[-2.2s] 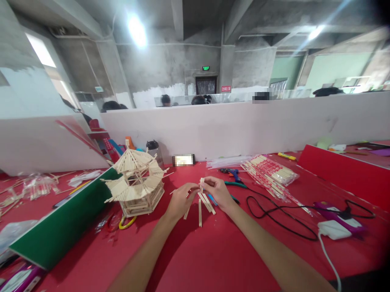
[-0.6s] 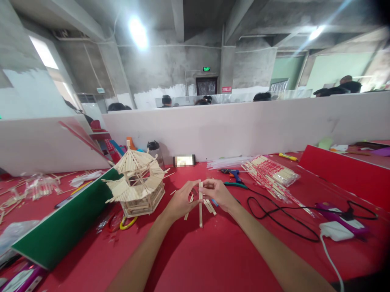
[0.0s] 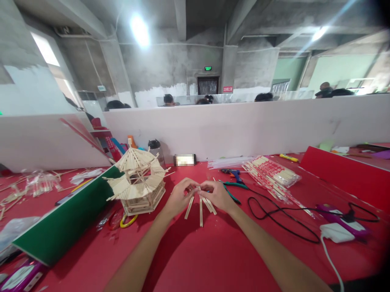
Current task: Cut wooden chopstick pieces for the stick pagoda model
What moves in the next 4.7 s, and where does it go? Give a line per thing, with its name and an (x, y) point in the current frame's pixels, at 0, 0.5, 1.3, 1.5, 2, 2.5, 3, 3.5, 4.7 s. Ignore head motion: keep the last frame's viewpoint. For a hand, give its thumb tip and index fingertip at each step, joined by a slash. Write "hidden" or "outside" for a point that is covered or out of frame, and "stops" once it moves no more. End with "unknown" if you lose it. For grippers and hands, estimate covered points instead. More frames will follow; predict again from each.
short wooden chopstick pieces: (199, 189) (199, 187) (199, 191) (199, 191) (200, 190) (199, 191) (200, 192) (203, 188) (206, 185)
left hand: (199, 189)/(200, 189) (196, 187)/(197, 186) (196, 190)/(197, 192) (194, 191)/(197, 193) (195, 190)/(197, 192) (194, 191)/(197, 192) (191, 182)/(190, 188) (173, 185)/(175, 183) (175, 193)/(179, 193)
right hand: (199, 192)/(198, 192) (200, 189)/(198, 189) (199, 191)/(199, 193) (199, 192)/(199, 194) (198, 192)/(199, 194) (198, 192)/(199, 194) (200, 192)/(201, 194) (202, 189)/(202, 189) (205, 187)/(204, 180)

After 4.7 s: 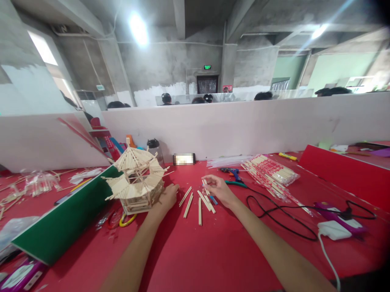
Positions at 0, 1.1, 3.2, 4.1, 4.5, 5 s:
wooden stick pagoda model: (137, 181) (137, 181) (137, 181) (131, 181) (126, 181) (130, 182)
green board: (66, 216) (66, 216) (66, 216) (64, 217) (57, 217) (59, 218)
short wooden chopstick pieces: (205, 184) (214, 179) (209, 183) stops
left hand: (175, 192)/(179, 193) (184, 203)/(187, 202) (176, 201)/(175, 198) (166, 196)/(168, 195) (161, 195)/(163, 195) (161, 197)/(163, 195)
right hand: (204, 186)/(203, 179) (213, 178)/(213, 171) (209, 183)/(206, 178) stops

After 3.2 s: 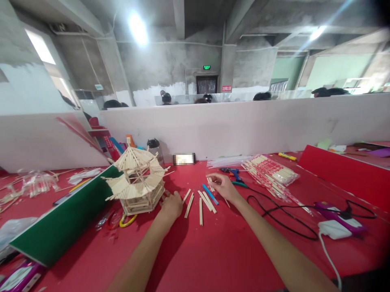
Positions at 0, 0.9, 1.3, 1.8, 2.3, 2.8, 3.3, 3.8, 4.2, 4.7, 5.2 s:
wooden stick pagoda model: (138, 181) (131, 181) (126, 182) (130, 182) stops
green board: (66, 217) (63, 218) (56, 218) stops
short wooden chopstick pieces: (210, 183) (208, 184) (208, 184) (208, 183) (208, 185) (207, 186) (206, 186) (205, 186) (205, 186) (202, 190) (202, 191)
left hand: (177, 201)/(175, 198) (167, 196)/(168, 195) (161, 195)/(164, 196) (162, 197)/(164, 195) (163, 199)/(164, 200) (169, 198)/(167, 200) (173, 198)/(167, 201) (186, 192)/(187, 187) (203, 199)/(201, 179) (204, 201)/(205, 184) (204, 202)/(204, 185)
right hand: (210, 183)/(207, 178) (208, 185)/(204, 181) (208, 185)/(204, 181) (209, 185)/(205, 180) (208, 186)/(203, 182) (207, 186)/(203, 182) (206, 187)/(202, 183) (206, 187)/(202, 183) (204, 186)/(202, 178) (202, 190)/(201, 181) (201, 192)/(200, 183)

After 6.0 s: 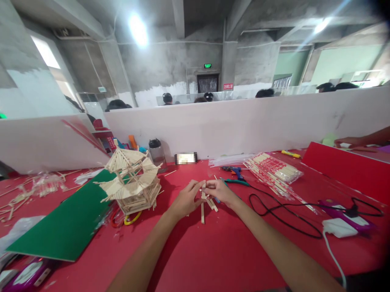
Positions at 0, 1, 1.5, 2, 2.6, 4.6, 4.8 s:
green board: (65, 218) (65, 218) (65, 218) (69, 211) (71, 212) (70, 212) (68, 213)
left hand: (205, 199)/(206, 182) (189, 213)/(195, 192) (107, 229)/(113, 223) (110, 215)/(116, 205) (110, 210)/(112, 201) (111, 215)/(111, 204) (111, 215)/(112, 202)

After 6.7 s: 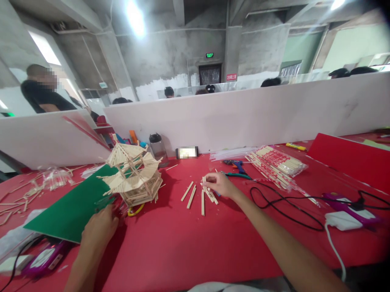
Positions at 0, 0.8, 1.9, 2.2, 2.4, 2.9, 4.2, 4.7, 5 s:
short wooden chopstick pieces: (204, 181) (207, 180) (205, 181) (206, 181) (206, 181) (206, 181) (200, 182) (184, 185) (181, 183)
left hand: (113, 218)/(114, 212) (210, 190)/(209, 173) (206, 191)/(207, 176) (209, 191)/(208, 176) (209, 192)/(207, 172) (209, 193)/(209, 176) (200, 191)/(200, 176) (186, 190)/(183, 185) (183, 188)/(180, 185)
right hand: (203, 184)/(204, 185) (206, 180)/(205, 181) (204, 185)/(201, 184) (204, 181)/(202, 181) (205, 181)/(203, 181) (205, 182)/(203, 182) (202, 182)/(200, 180) (214, 185)/(213, 183) (214, 188)/(212, 183)

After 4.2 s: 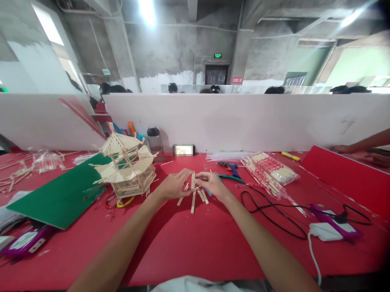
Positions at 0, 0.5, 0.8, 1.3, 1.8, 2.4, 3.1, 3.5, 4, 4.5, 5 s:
blue utility knife: (209, 192) (209, 192) (209, 192) (203, 184) (209, 173) (218, 169) (212, 184) (212, 187) (209, 192) stops
short wooden chopstick pieces: (193, 181) (178, 181) (174, 180) (174, 180) (175, 181) (175, 182) (175, 182) (176, 182) (179, 171) (197, 179) (195, 182)
left hand: (193, 189)/(194, 174) (179, 187)/(176, 181) stops
right hand: (195, 180)/(193, 179) (207, 185)/(206, 183) (207, 188)/(205, 183) (207, 188)/(205, 183) (211, 178)/(211, 170) (218, 176)/(218, 175) (213, 189)/(209, 181) (217, 185)/(213, 181) (205, 177)/(204, 176) (198, 179)/(198, 182) (195, 185)/(196, 188)

